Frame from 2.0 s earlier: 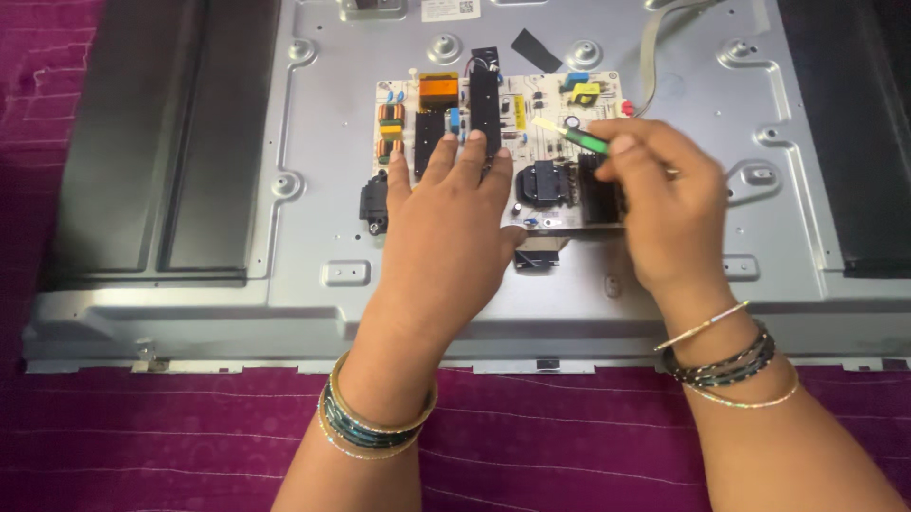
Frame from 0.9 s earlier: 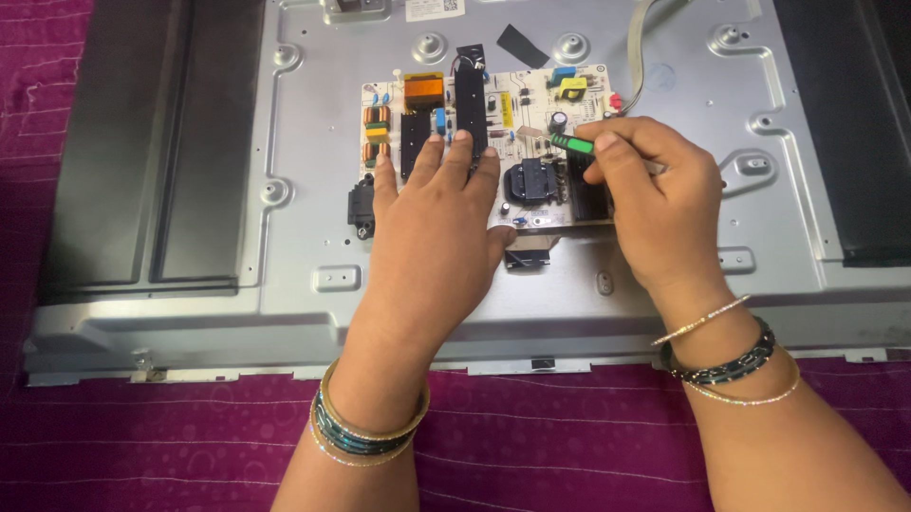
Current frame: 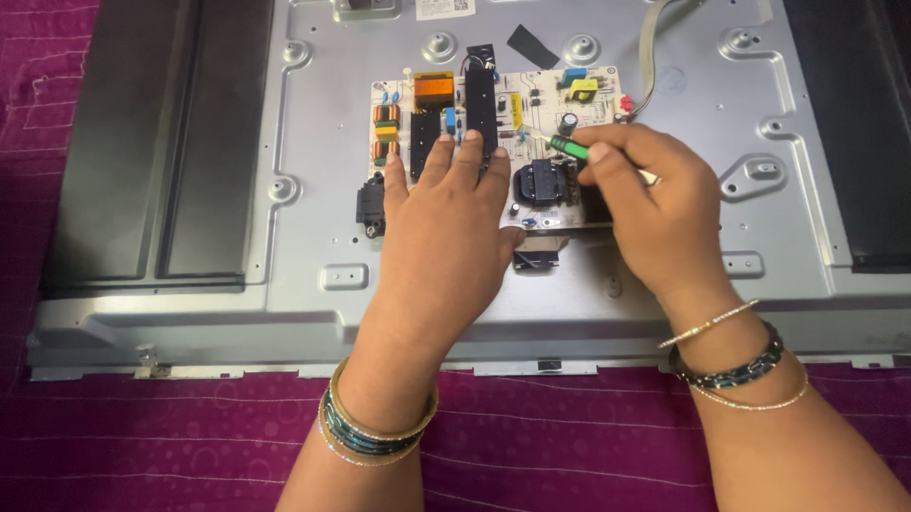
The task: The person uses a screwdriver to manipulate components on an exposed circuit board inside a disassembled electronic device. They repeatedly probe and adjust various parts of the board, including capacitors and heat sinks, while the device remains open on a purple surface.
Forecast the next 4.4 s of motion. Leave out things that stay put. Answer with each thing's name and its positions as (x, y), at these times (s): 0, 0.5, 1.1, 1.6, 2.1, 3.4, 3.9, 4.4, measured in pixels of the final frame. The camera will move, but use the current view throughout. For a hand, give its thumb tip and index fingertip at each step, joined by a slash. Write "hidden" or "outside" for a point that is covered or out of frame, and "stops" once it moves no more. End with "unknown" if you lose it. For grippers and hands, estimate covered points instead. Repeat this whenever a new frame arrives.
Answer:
green-handled metal pry tool: (578, 151) (585, 154) (628, 114) (629, 138) (623, 102) (638, 109) (630, 107) (613, 111)
left hand: (514, 236)/(498, 149) (513, 237)/(496, 150) (519, 237)/(493, 151) (527, 248)/(525, 177) (527, 233)/(532, 169) unknown
right hand: (601, 151)/(584, 138) (606, 148)/(585, 144) (653, 118)/(631, 102) (644, 126)/(642, 140) (606, 102)/(604, 95) (598, 91)/(612, 95) (590, 94)/(602, 93) (571, 106)/(585, 92)

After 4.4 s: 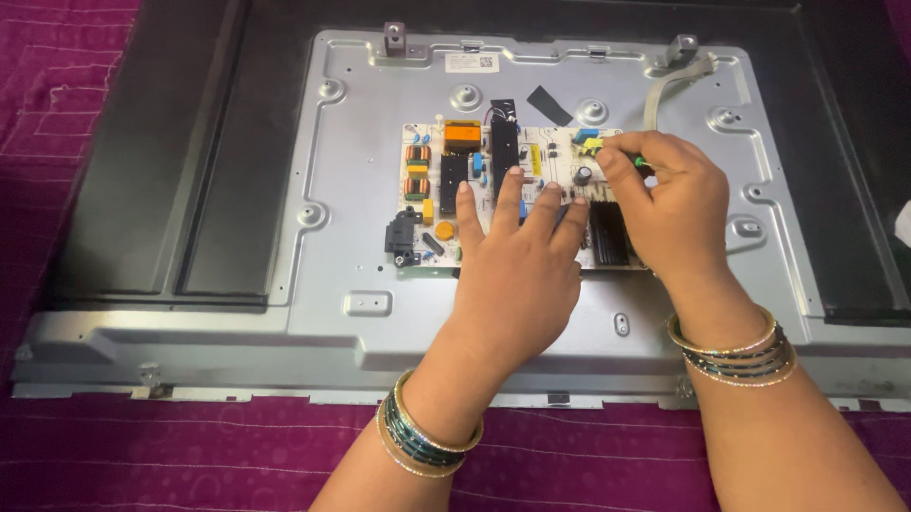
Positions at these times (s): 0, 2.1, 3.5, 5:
green-handled metal pry tool: (636, 161) (611, 155) (601, 169) (597, 171)
right hand: (602, 154)/(612, 144) (604, 159)/(599, 140) (589, 176)/(579, 149) (587, 178)/(579, 156)

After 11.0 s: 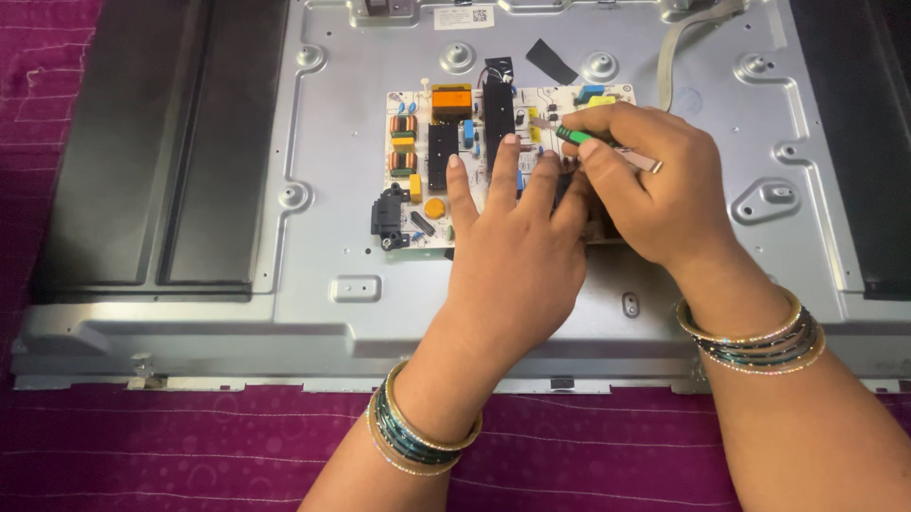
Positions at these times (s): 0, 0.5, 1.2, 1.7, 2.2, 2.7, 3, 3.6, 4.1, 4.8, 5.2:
green-handled metal pry tool: (587, 141) (590, 144) (578, 152) (580, 154) (577, 148) (530, 220) (517, 220) (529, 223) (513, 217) stops
left hand: (569, 232)/(577, 169) (569, 234)/(576, 167) (558, 244)/(576, 172) (594, 291)/(582, 195) (442, 162)/(429, 123) (386, 148)/(380, 141) (384, 141)/(379, 142) (404, 136)/(380, 124) (366, 111)/(389, 126) (346, 110)/(387, 127) (337, 110)/(388, 130)
right hand: (591, 143)/(575, 121) (599, 145)/(588, 134) (587, 155)/(581, 138) (585, 156)/(577, 140) (583, 153)/(572, 137) (521, 227)/(515, 211) (511, 234)/(501, 209) (521, 234)/(503, 220) (512, 225)/(508, 206) (506, 222)/(502, 212) (509, 228)/(502, 224)

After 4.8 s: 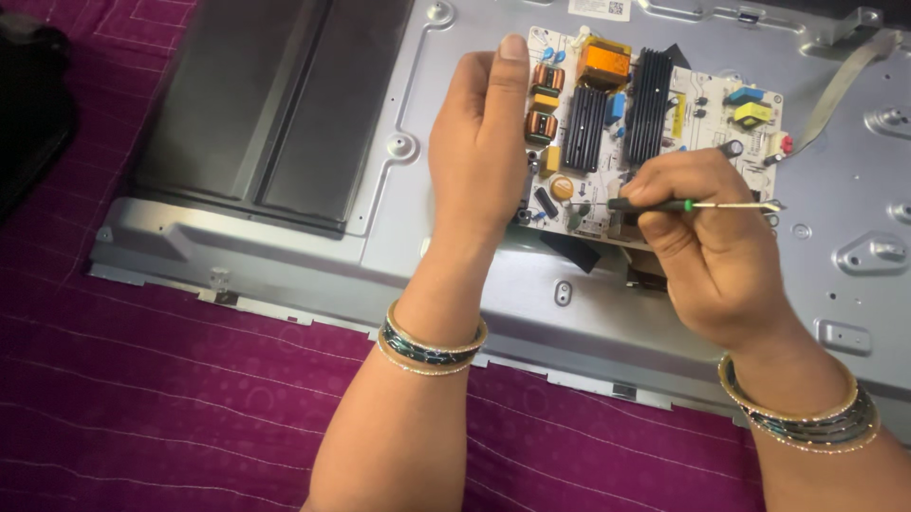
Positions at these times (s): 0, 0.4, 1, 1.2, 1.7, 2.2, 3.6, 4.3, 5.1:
green-handled metal pry tool: (655, 205) (656, 209) (658, 220) (661, 216) (664, 213) (665, 212) (663, 216) (629, 237) (625, 270)
right hand: (644, 210)/(645, 198) (643, 217)/(641, 211) (640, 230)/(645, 216) (645, 228)/(650, 210) (646, 223)/(653, 206) (647, 225)/(651, 208) (648, 228)/(649, 208) (607, 254)/(619, 232) (583, 262)/(612, 258)

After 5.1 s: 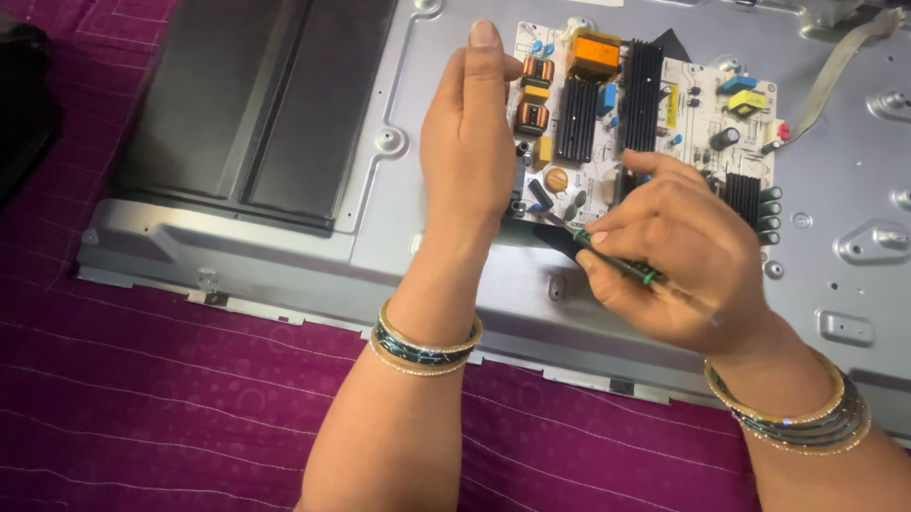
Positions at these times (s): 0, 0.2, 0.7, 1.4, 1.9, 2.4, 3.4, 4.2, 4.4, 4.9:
green-handled metal pry tool: (619, 260) (611, 265) (646, 206) (610, 219) (626, 213) (625, 213) (637, 223) (601, 268) (600, 265) (598, 258)
white power supply circuit board: (636, 139) (638, 137) (644, 134) (657, 142) (662, 147) (662, 150) (663, 152) (648, 152) (650, 150) (656, 151)
left hand: (478, 35)/(520, 77) (479, 36)/(518, 77) (478, 33)/(517, 78) (481, 39)/(523, 78) (486, 44)/(528, 82) (493, 46)/(529, 82) (491, 52)/(532, 83) (468, 55)/(525, 82) (466, 56)/(526, 81) (478, 55)/(532, 82)
right hand: (576, 253)/(605, 248) (575, 263)/(606, 259) (628, 214)/(641, 189) (599, 235)/(605, 209) (618, 224)/(628, 213) (616, 227)/(626, 208) (639, 228)/(634, 215) (592, 270)/(601, 258) (588, 272)/(599, 255) (566, 290)/(595, 247)

